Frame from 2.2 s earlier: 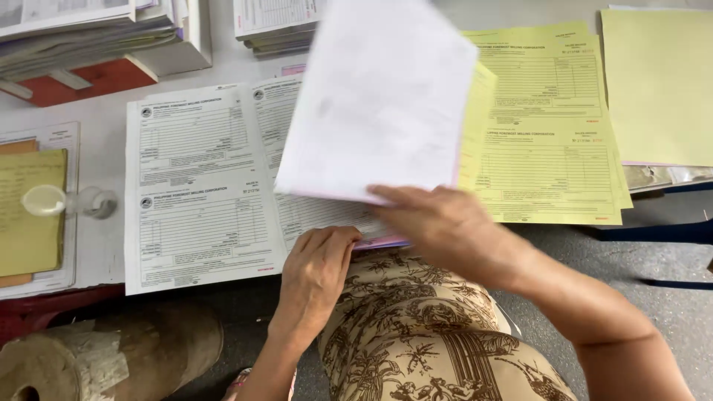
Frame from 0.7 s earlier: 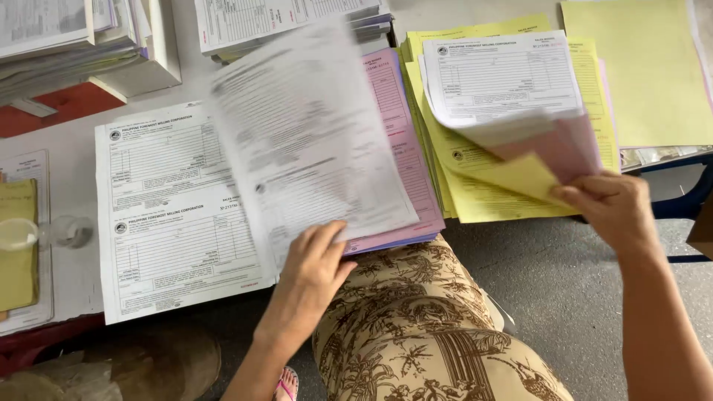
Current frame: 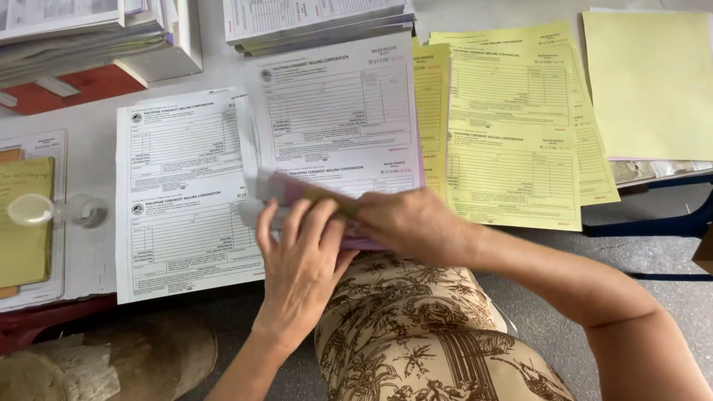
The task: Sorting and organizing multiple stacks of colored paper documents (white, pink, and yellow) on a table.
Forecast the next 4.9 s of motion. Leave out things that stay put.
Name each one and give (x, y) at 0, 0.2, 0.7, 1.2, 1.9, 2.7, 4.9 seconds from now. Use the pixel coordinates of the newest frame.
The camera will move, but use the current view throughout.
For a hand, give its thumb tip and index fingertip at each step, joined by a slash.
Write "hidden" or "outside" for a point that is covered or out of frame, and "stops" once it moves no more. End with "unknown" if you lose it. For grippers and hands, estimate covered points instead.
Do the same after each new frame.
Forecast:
bundle of white, pink and yellow forms: (340, 128) (348, 106) (582, 91) (541, 102) (553, 116) (569, 87) hidden
white form sheet: (187, 198) (187, 198) (187, 198) (174, 209) (296, 169) (229, 138) hidden
white form sheet: hidden hidden hidden hidden (169, 200) (169, 200) (142, 195)
pink form sheet: hidden (351, 166) (351, 166) (351, 166) (351, 166) (300, 117) hidden
left hand: (355, 255)/(337, 220) (373, 278)/(376, 223) (308, 288)/(292, 216) (189, 295)/(185, 287) (371, 263)/(367, 236) (274, 194)/(259, 187) (175, 260)/(142, 248)
right hand: (356, 231)/(368, 222) (405, 118)/(389, 91) (572, 152)/(549, 130) (583, 177)/(590, 171) (571, 172)/(633, 114) (590, 103)/(575, 86) unknown

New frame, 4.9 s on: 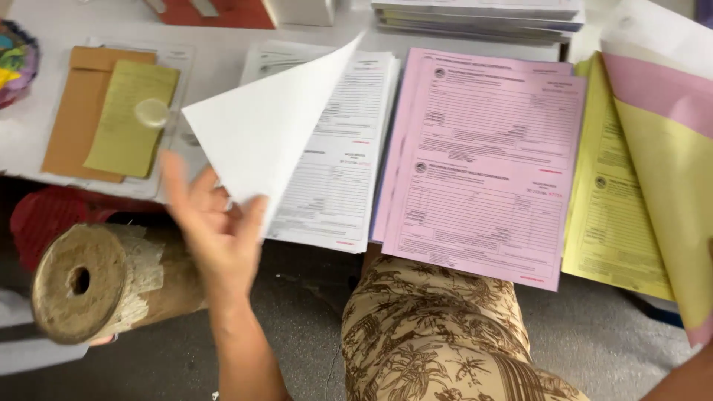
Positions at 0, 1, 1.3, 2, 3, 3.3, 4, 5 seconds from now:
bundle of white, pink and yellow forms: hidden (670, 165) outside (614, 116) (660, 139) (657, 144) (669, 159) outside
white form sheet: (273, 128) (439, 155) (448, 112) (509, 106) hidden hidden hidden hidden
white form sheet: hidden (290, 134) (290, 134) (290, 134) (290, 134) (250, 118) (411, 141) (499, 130)
pink form sheet: (485, 173) (480, 210) (505, 104) (622, 200) hidden hidden hidden hidden
pink form sheet: hidden hidden hidden (447, 147) (447, 147) (447, 147) (447, 147) (600, 121)
left hand: (266, 200)/(243, 178) (400, 235)/(398, 231) (452, 201)/(473, 187) (580, 217)/(562, 209) (274, 241)/(279, 220) (241, 190)/(239, 177) (401, 243)/(405, 237) (533, 229)/(542, 214)

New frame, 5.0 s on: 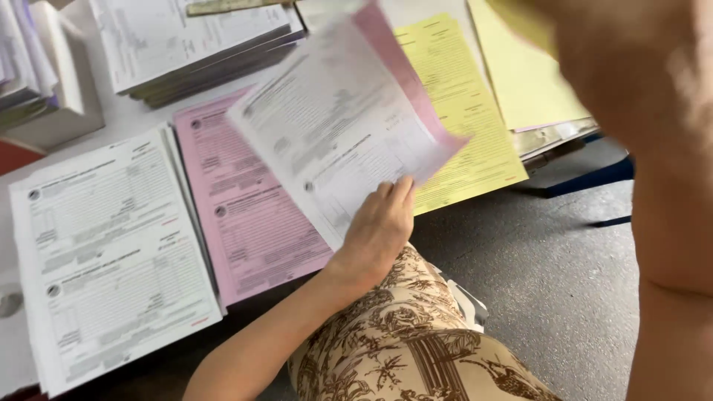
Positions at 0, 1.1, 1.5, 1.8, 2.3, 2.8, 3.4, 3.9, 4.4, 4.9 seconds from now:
bundle of white, pink and yellow forms: (524, 20) (475, 91) (463, 90) (475, 99) (466, 95) (506, 84) (407, 109) (407, 43) (324, 101) (308, 176)
white form sheet: (117, 256) (117, 256) (117, 271) (101, 249) (254, 190) (222, 160) (312, 118) hidden hidden hidden
pink form sheet: (245, 212) (245, 212) (245, 212) (245, 212) (245, 212) (292, 129) (445, 166) hidden hidden hidden
left hand: (404, 205)/(405, 187) (196, 345)/(177, 294) (170, 343)/(165, 333) (132, 318)/(125, 304) (306, 278)/(311, 264) (309, 214)/(313, 192) (411, 192)/(399, 198) (391, 94)/(376, 49) (51, 182)/(117, 137) (230, 184)/(195, 147)
right hand: (573, 44)/outside (507, 137)/(514, 117) (514, 140)/(511, 127) (509, 145)/(510, 126) (495, 136)/(500, 126) (539, 85)/outside (434, 133)/(412, 134) (444, 68)/(434, 61) unknown

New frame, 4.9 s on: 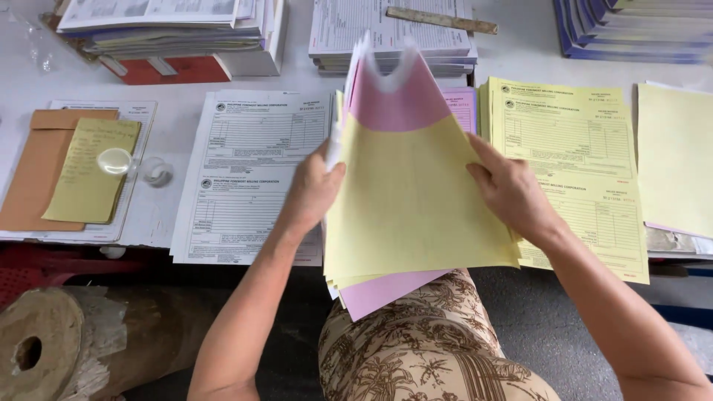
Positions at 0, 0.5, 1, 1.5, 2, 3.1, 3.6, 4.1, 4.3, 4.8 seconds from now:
bundle of white, pink and yellow forms: (412, 184) (398, 103) (396, 77) (389, 91) (398, 86) (372, 107) outside hidden hidden hidden
left hand: (348, 163)/(333, 122) (303, 134)/(241, 92) (299, 94)/(256, 58) (301, 117)/(205, 52) (308, 76)/(247, 29) (289, 91)/(215, 45) (258, 165)/(248, 142) (242, 190)/(230, 177) (237, 202)/(223, 208) (236, 289)/(223, 280)
right hand: (475, 166)/(481, 134) (488, 122)/(514, 89) (478, 69)/(500, 45) (485, 85)/(529, 9) (492, 47)/(520, 14) (468, 76)/(479, 44) (710, 118)/(698, 129) (553, 154)/(545, 164) (317, 214)/(312, 192) (265, 257)/(269, 252)

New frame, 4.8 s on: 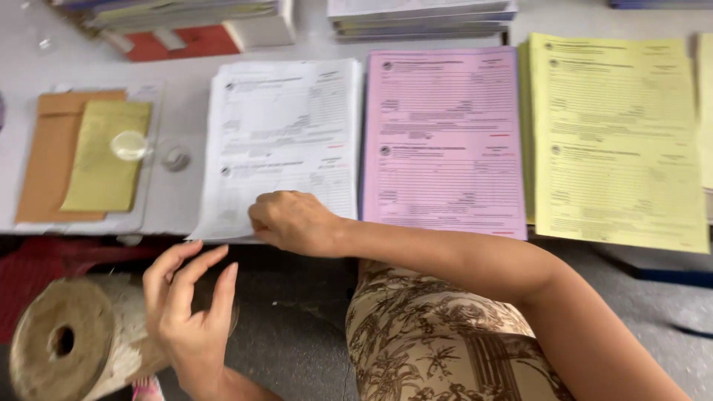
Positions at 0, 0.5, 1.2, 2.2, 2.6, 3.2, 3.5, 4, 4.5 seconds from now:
bundle of white, pink and yellow forms: hidden outside (450, 148) (695, 156) (623, 144) (430, 128) (424, 138) (432, 139) (670, 92)
white form sheet: hidden (282, 143) (212, 129) (363, 138) (373, 132) (330, 115) hidden hidden hidden
left hand: (235, 264)/(220, 255) (267, 230)/(267, 212) (194, 205)/(163, 195) (392, 234)/(397, 211) (377, 224)/(384, 211) (380, 209)/(382, 201) (350, 247)/(333, 166) (256, 247)/(257, 225) (257, 243)/(253, 231)
right hand: (264, 227)/(267, 222) (483, 93)/(479, 63) (451, 242)/(425, 225) (581, 243)/(582, 214) (614, 219)/(610, 211) (400, 225)/(402, 200) (430, 162)/(426, 160) (440, 171)/(442, 154) (640, 145)/(651, 142)

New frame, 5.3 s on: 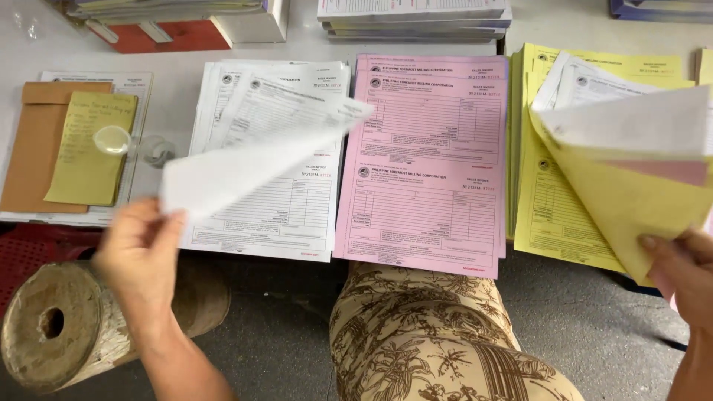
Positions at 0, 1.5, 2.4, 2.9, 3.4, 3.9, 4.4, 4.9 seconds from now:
bundle of white, pink and yellow forms: (629, 162) (695, 44) (653, 124) (391, 148) (606, 69) (614, 160) (621, 165) (458, 100)
white form sheet: hidden (248, 161) (248, 161) (248, 161) (270, 172) (220, 102) (398, 142) (359, 187)
left hand: (183, 211)/(159, 195) (381, 261)/(389, 215) (346, 236)/(354, 222) (340, 225)/(321, 189) (266, 279)/(245, 204) (237, 202)/(229, 193) (404, 253)/(422, 240) (407, 242)/(402, 228)
right hand: (649, 239)/(639, 233) outside (632, 211)/(611, 190) (406, 223)/(407, 216) (591, 113)/(589, 110) (602, 258)/(610, 238) (657, 233)/(661, 227) (444, 219)/(443, 196)

